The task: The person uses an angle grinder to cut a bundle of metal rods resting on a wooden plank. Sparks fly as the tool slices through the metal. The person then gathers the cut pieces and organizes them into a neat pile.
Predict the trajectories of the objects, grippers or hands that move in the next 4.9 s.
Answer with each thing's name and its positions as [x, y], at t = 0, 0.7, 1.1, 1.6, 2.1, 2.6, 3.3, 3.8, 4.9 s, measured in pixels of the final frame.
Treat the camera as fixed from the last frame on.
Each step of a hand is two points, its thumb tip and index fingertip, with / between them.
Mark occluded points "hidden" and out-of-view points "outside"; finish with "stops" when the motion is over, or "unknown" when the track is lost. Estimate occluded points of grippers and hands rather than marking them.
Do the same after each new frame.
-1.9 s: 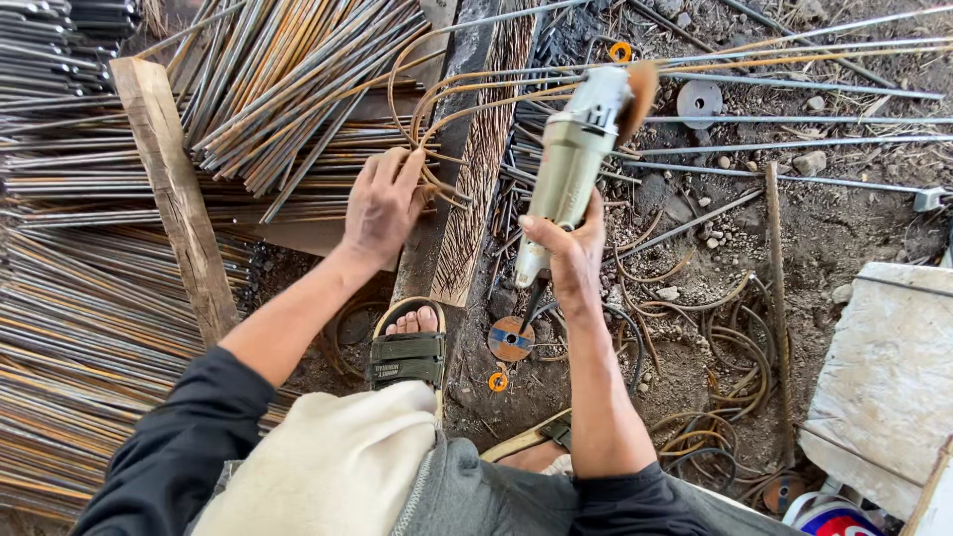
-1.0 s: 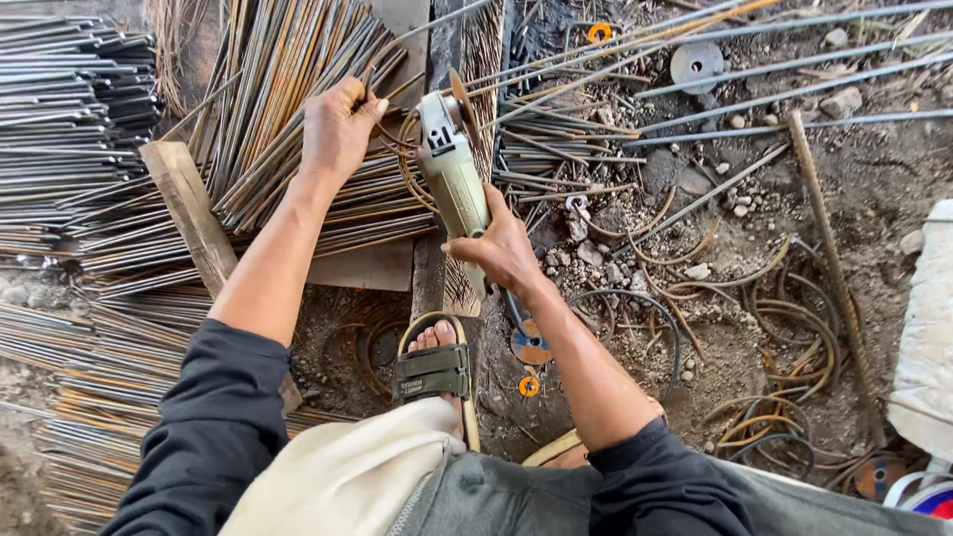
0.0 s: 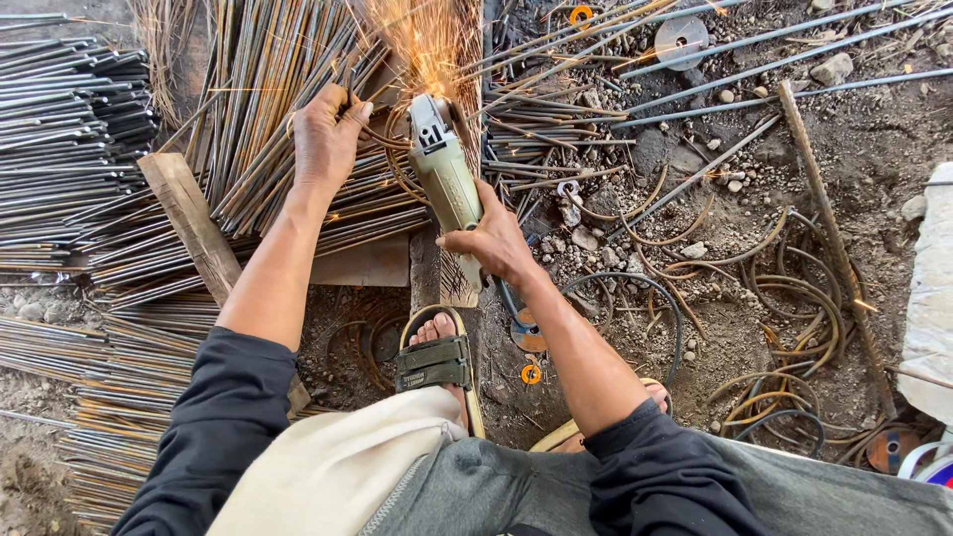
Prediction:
angle grinder: [445, 176] [442, 172] [440, 170] [441, 171] [442, 171] [468, 163] [632, 95] [527, 133] [436, 182]
bundle of long metal rods: [573, 45] [570, 43] [566, 44] [567, 40] [569, 41] [593, 28] [593, 28] [647, 33] [602, 67]
curved rod ends: [375, 119] [374, 119] [374, 120] [372, 119] [371, 121] [343, 145] hidden hidden hidden
bunch of curved rod ends: [399, 174] [399, 174] [399, 174] [399, 174] [399, 174] [399, 174] [393, 150] [390, 147] [385, 124]
left hand: [368, 106]/[359, 116] [369, 108]/[359, 118] [368, 109]/[358, 115] [370, 108]/[360, 115] [368, 108]/[356, 118] [315, 121]/[313, 128] [428, 195]/[427, 193] [400, 125]/[403, 126] [398, 132]/[383, 132]
right hand: [447, 241]/[467, 179] [447, 236]/[466, 173] [446, 233]/[465, 171] [445, 234]/[466, 172] [445, 234]/[463, 175] [454, 241]/[481, 174] [583, 193]/[639, 95] [509, 217]/[543, 140] [423, 252]/[458, 188]

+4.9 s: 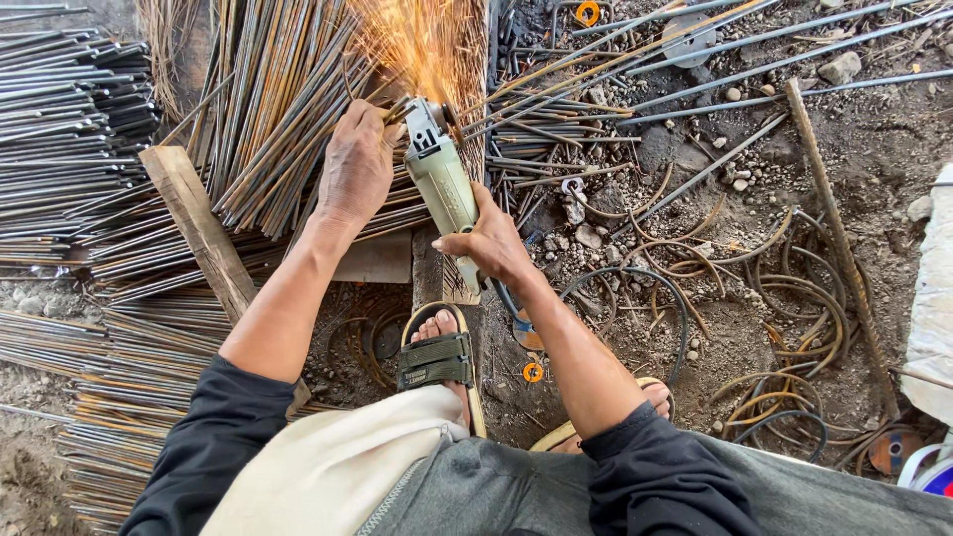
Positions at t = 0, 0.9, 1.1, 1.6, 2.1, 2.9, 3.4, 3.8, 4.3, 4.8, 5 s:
angle grinder: [441, 179] [440, 182] [438, 179] [441, 186] [440, 187] [441, 188] [439, 184] [441, 188] [442, 191] [441, 194] [448, 201]
bundle of long metal rods: [610, 63] [615, 65] [617, 65] [613, 59] [616, 63] [617, 61] [617, 62] [623, 63] [627, 64] [620, 63] [636, 68]
bunch of curved rod ends: [390, 119] [389, 115] [390, 115] [386, 110] [386, 111] [384, 108] [380, 109] [379, 109] [377, 112] [363, 129] [343, 161]
left hand: [402, 128]/[387, 128] [399, 124]/[383, 125] [399, 125]/[383, 129] [394, 119]/[378, 131] [391, 119]/[383, 125] [390, 121]/[384, 122] [398, 123]/[382, 127] [396, 118]/[380, 123] [393, 117]/[378, 126] [373, 124]/[362, 133] [333, 142]/[341, 149]
right hand: [427, 249]/[462, 185] [425, 251]/[459, 189] [421, 251]/[455, 186] [440, 251]/[462, 190] [440, 253]/[467, 190] [442, 253]/[467, 191] [427, 255]/[463, 190] [429, 260]/[466, 195] [430, 260]/[468, 195] [428, 262]/[465, 196] [435, 274]/[471, 211]

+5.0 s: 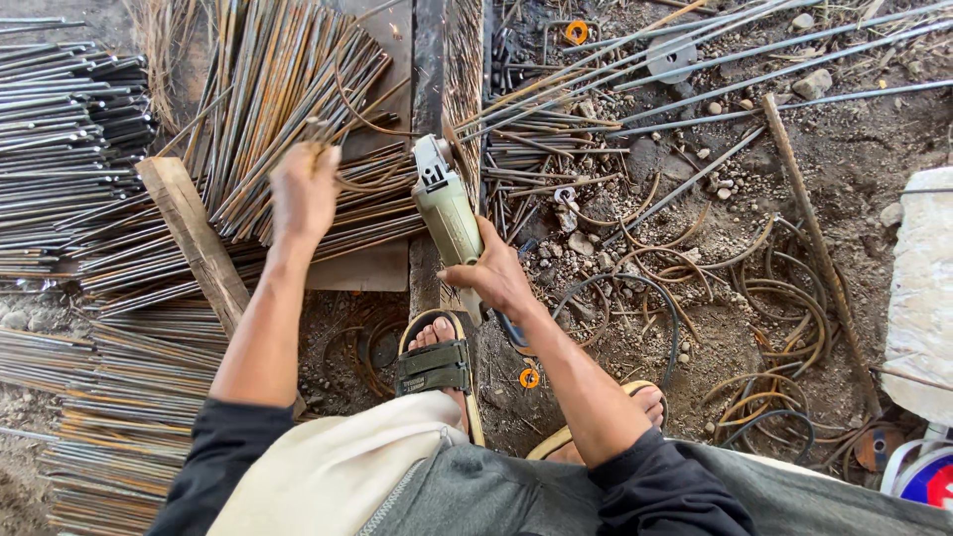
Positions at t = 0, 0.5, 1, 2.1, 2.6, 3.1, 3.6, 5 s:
angle grinder: [447, 208] [529, 139] [622, 113] [503, 186] [449, 210] [447, 212] [449, 222] [441, 214]
single curved rod end: [340, 86] [340, 86] [334, 95] [381, 187] [383, 168] [381, 164] [378, 161] [368, 167]
left hand: [333, 152]/[340, 159] [443, 180]/[438, 172] [369, 140]/[382, 130] [386, 156]/[386, 164] [388, 176]/[389, 179] [383, 166]/[385, 175] [381, 165]/[380, 173] [376, 165]/[378, 170]
right hand: [436, 280]/[469, 219] [479, 273]/[540, 135] [570, 226]/[610, 149] [487, 267]/[519, 193] [446, 276]/[466, 214] [443, 280]/[464, 216] [451, 287]/[471, 221] [435, 278]/[460, 215]

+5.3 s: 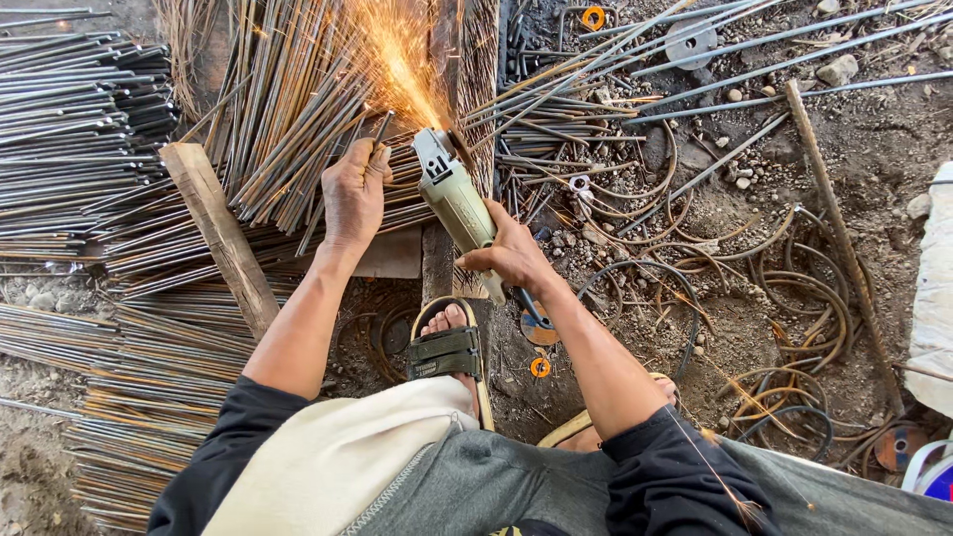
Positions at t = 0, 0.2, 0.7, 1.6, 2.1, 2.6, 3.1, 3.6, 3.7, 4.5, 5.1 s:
angle grinder: [454, 199] [456, 199] [474, 192] [524, 149] [570, 156] [724, 152] [708, 155] [713, 151] [697, 164] stops
single curved rod end: [377, 146] [371, 149] [337, 208] hidden hidden hidden hidden hidden hidden hidden hidden
left hand: [383, 148]/[385, 155] [380, 151]/[383, 161] [305, 179]/[315, 188] [542, 305]/[528, 261] [526, 292]/[515, 261] [496, 317]/[499, 305] [493, 311]/[499, 305] [493, 308]/[497, 305] [492, 310]/[497, 307] [445, 54]/[447, 43] [496, 45]/[494, 58]
right hand: [449, 262]/[476, 200] [450, 263]/[475, 201] [465, 264]/[487, 193] [490, 223]/[538, 153] [521, 194]/[580, 156] [702, 218]/[757, 169] [675, 228]/[743, 166] [666, 176]/[700, 166] [606, 218]/[632, 214] [687, 255]/[683, 255] [825, 490]/[858, 426]

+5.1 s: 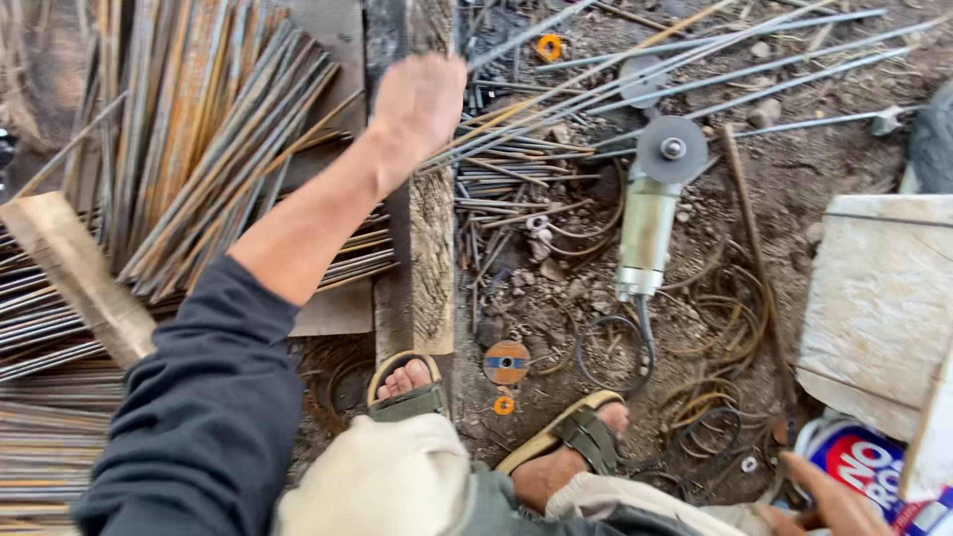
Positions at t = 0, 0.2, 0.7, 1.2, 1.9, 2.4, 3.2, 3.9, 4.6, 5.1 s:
bundle of long metal rods: [633, 77] [633, 77] [633, 77] [650, 41] [649, 35] [656, 44] [679, 20] [480, 106] [431, 109] [427, 115]
left hand: [449, 81]/[447, 94] [493, 95]/[465, 105] [496, 105]/[477, 117] [527, 137]/[502, 87] [521, 73]/[508, 71] [541, 64]/[543, 50] [576, 85]/[539, 80] [332, 179]/[303, 190] [243, 187]/[279, 197] [243, 197]/[263, 185]
right hand: [766, 516]/[786, 455] outside/[733, 479] outside/[796, 467] [748, 460]/[753, 391] [747, 403]/[749, 340] [725, 387]/[719, 324] [746, 406]/[748, 335] [615, 370]/[612, 325] [614, 347]/[596, 297] [511, 281]/[506, 242]

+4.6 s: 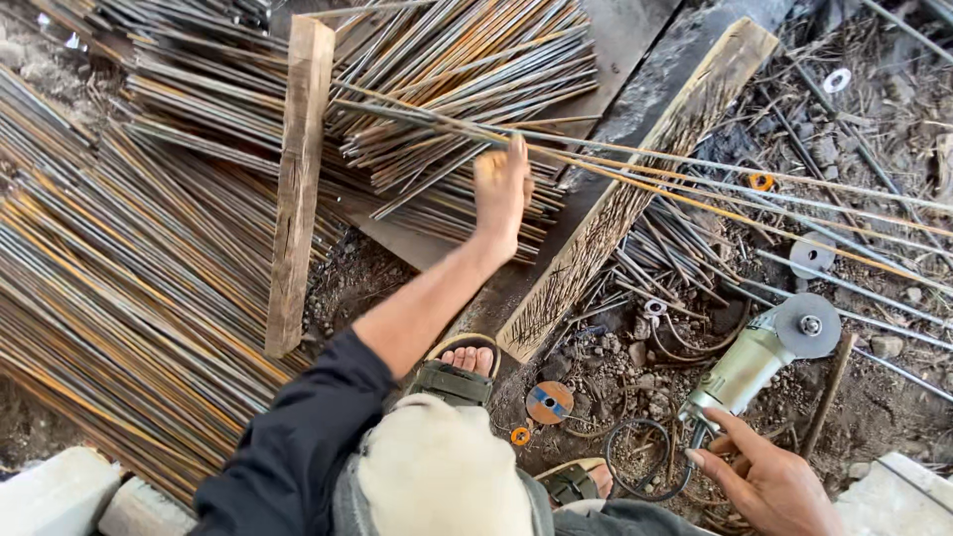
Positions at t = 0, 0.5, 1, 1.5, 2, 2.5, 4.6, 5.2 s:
bundle of long metal rods: [648, 171] [621, 168] [620, 184] [624, 187] [626, 190] [642, 208] [598, 208] [597, 214]
handful of short metal rods: hidden hidden hidden hidden hidden [445, 82] [160, 185] [171, 232]
left hand: [514, 138]/[517, 160] [489, 141]/[507, 142] [486, 151]/[498, 156] [490, 160]/[498, 144] [500, 157]/[512, 153] [503, 123]/[437, 33] [112, 77]/[132, 96] [159, 215]/[124, 204]
right hand: [698, 461]/[700, 410] [656, 351]/[663, 316] [568, 160]/[580, 160] [571, 168]/[587, 169] [563, 172]/[584, 169] [535, 211]/[576, 192] [533, 225]/[578, 191] [530, 219]/[578, 192]

